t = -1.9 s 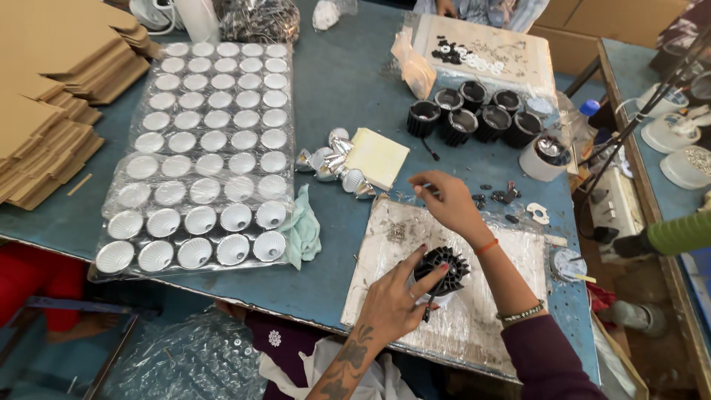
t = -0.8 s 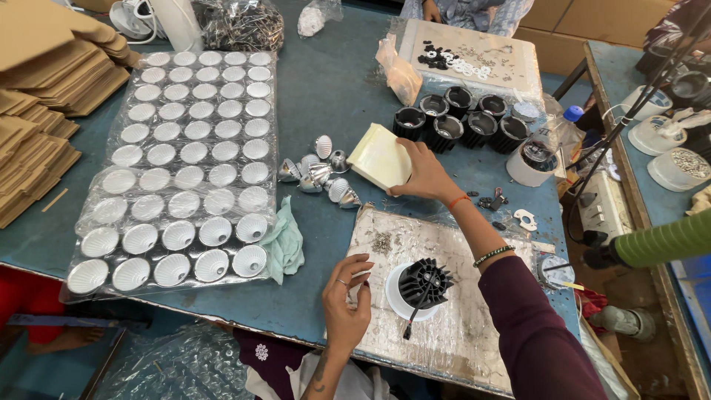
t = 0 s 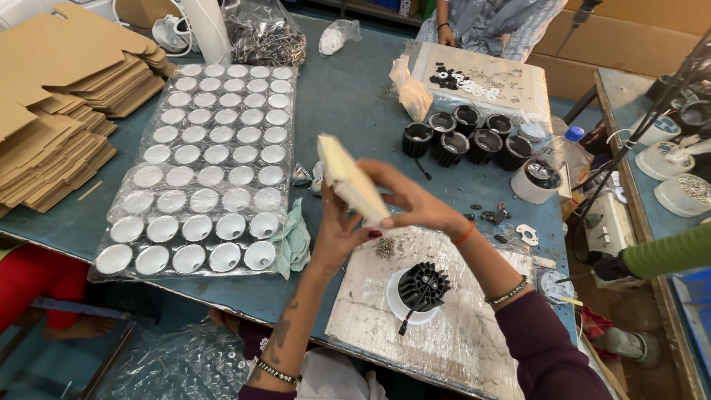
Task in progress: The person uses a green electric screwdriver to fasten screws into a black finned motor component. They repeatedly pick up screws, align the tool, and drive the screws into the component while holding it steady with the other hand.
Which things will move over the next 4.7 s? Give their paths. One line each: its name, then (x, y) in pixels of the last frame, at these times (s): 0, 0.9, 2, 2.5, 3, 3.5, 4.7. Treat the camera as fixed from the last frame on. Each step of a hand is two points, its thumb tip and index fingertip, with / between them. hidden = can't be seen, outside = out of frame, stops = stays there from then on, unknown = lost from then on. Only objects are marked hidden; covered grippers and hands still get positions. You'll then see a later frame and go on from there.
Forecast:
small pale yellow cardboard box: (352, 181) (369, 201) (407, 190) (403, 182) (401, 186) (442, 184) (444, 178)
left hand: (377, 230)/(330, 169) (380, 233)/(353, 171) (405, 209)/(424, 162) (393, 207)/(397, 156) (391, 209)/(404, 162) (428, 202)/(459, 168) (432, 204)/(462, 179)
right hand: (379, 227)/(363, 156) (403, 194)/(395, 175) (448, 174)/(434, 168) (470, 183)/(460, 175) (434, 219)/(432, 215) (449, 204)/(434, 198) (450, 202)/(431, 193)

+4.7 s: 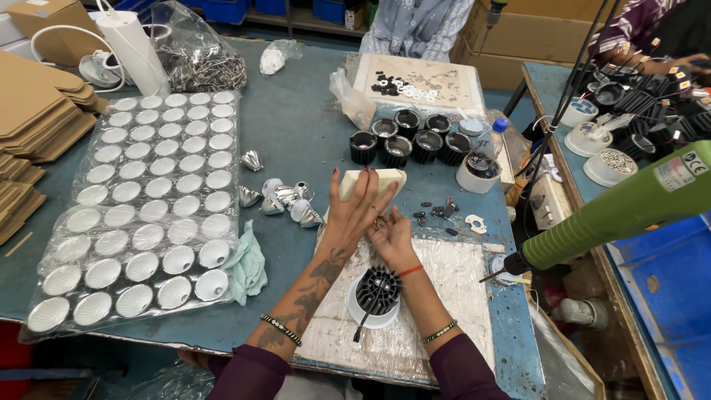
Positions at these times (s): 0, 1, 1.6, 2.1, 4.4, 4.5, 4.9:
small pale yellow cardboard box: (373, 184) (351, 190) (362, 169) (359, 210) (345, 212) stops
green electric screwdriver: (622, 209) (622, 209) (622, 209) (622, 209) hidden (553, 221) (557, 228)
handful of small screws: (379, 224) (382, 216) (404, 220) (402, 221) (285, 265) stops
left hand: (373, 210)/(394, 181) (364, 212)/(334, 164) (371, 207)/(351, 139) (334, 231)/(350, 183) (279, 242)/(275, 242) (279, 243)/(275, 242) (275, 235)/(274, 235)
right hand: (394, 203)/(375, 198) (391, 198)/(383, 198) (404, 204)/(396, 197) (404, 206)/(399, 199) unknown

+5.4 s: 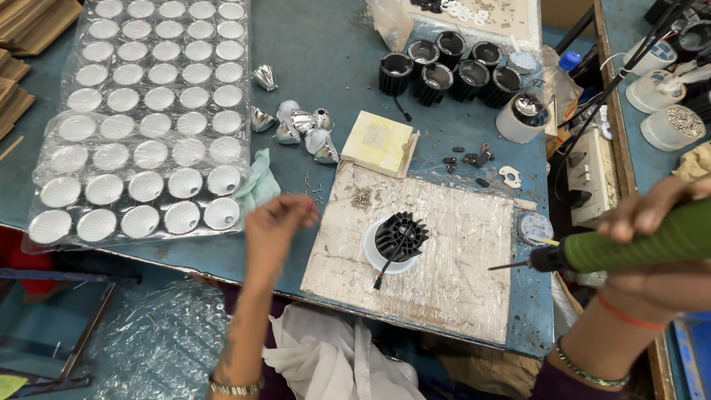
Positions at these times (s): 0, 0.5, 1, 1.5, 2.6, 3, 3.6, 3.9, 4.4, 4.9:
green electric screwdriver: (639, 241) (600, 270) (590, 253) (590, 254) (584, 246) (587, 256) (569, 265) (574, 268) (574, 253) (566, 268)
left hand: (305, 207)/(308, 200) (391, 287)/(385, 273) (392, 291)/(390, 278) (392, 288)/(384, 275) (392, 278)/(381, 262) (387, 262)/(366, 230) (389, 270)/(397, 209) (407, 273)/(395, 214) (413, 272)/(408, 223) (411, 270)/(410, 225)
right hand: outside/(663, 222) (684, 305)/(559, 264) (667, 304)/(543, 260) (665, 309)/(543, 259) (657, 302)/(538, 250) (608, 321)/(524, 236) (528, 316)/(487, 237) (550, 316)/(513, 236) (589, 303)/(527, 234) (574, 299)/(499, 228)

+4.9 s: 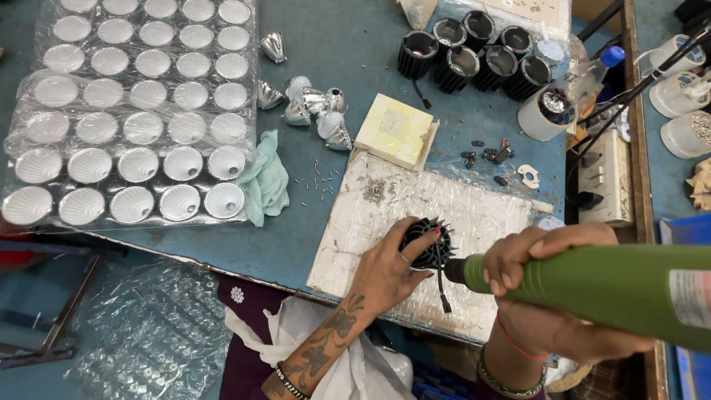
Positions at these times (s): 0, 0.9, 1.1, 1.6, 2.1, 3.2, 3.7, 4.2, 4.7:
green electric screwdriver: (600, 287) (594, 286) (598, 293) (597, 278) (595, 267) (614, 246) (625, 279) (616, 282) (598, 280)
right hand: (653, 346)/(550, 248) (656, 360)/(571, 242) (662, 366)/(576, 244) (674, 349)/(564, 248) (647, 330)/(550, 231) (649, 317)/(555, 226) (657, 347)/(559, 241) (671, 355)/(564, 242) (658, 353)/(559, 236)

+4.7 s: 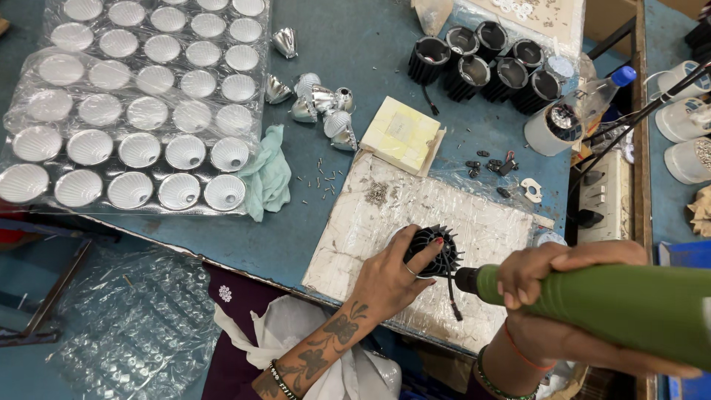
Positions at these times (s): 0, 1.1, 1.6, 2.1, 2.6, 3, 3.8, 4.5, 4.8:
black finned component with white housing: (429, 252) (433, 254) (437, 253) (434, 259) (430, 244) (402, 241) (403, 259) (420, 273) (430, 285)
green electric screwdriver: (605, 304) (646, 337) outside outside outside hidden hidden hidden hidden
left hand: (433, 282)/(440, 240) (437, 282)/(443, 240) (436, 292)/(445, 241) (428, 290)/(457, 246) (424, 275)/(402, 209) (362, 244)/(388, 227) (360, 245)/(389, 232) (393, 266)/(386, 222) (409, 286)/(394, 233)
right hand: (665, 385)/(565, 254) outside/(575, 281) outside/(668, 285) outside/(666, 301) outside (491, 317)/(590, 300) (383, 325)/(401, 286) (404, 317)/(474, 258) (410, 328)/(481, 263)

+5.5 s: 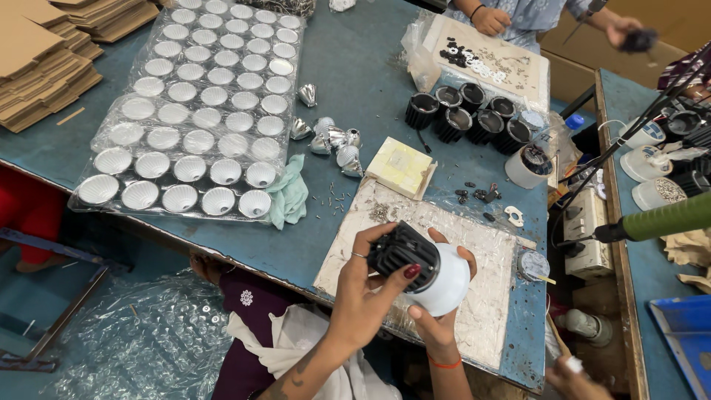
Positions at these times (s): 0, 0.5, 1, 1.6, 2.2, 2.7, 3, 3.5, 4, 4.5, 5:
black finned component with white housing: (420, 267) (426, 276) (415, 273) (416, 253) (417, 251) (419, 253) (420, 252) (421, 251) (420, 251) (423, 254) (421, 258)
green electric screwdriver: (661, 220) (661, 220) (661, 220) (661, 220) (661, 220) outside (705, 241) (649, 243) (615, 229) (670, 238) outside
left hand: (413, 270)/(395, 227) (425, 293)/(401, 239) (420, 288)/(399, 237) (426, 266)/(422, 229) (420, 284)/(433, 235) (420, 284)/(436, 238) (419, 282)/(437, 237) (423, 279)/(437, 237) (423, 279)/(437, 238) (422, 287)/(435, 226) (427, 292)/(409, 207)
right hand: (410, 305)/(463, 247) (412, 314)/(460, 247) (407, 312)/(444, 248) (402, 279)/(428, 249) (589, 258)/(605, 255) outside/(697, 178) outside/(644, 233) (635, 296)/(601, 231) (608, 281)/(579, 219) (665, 297)/(631, 235) (704, 312)/(656, 242)

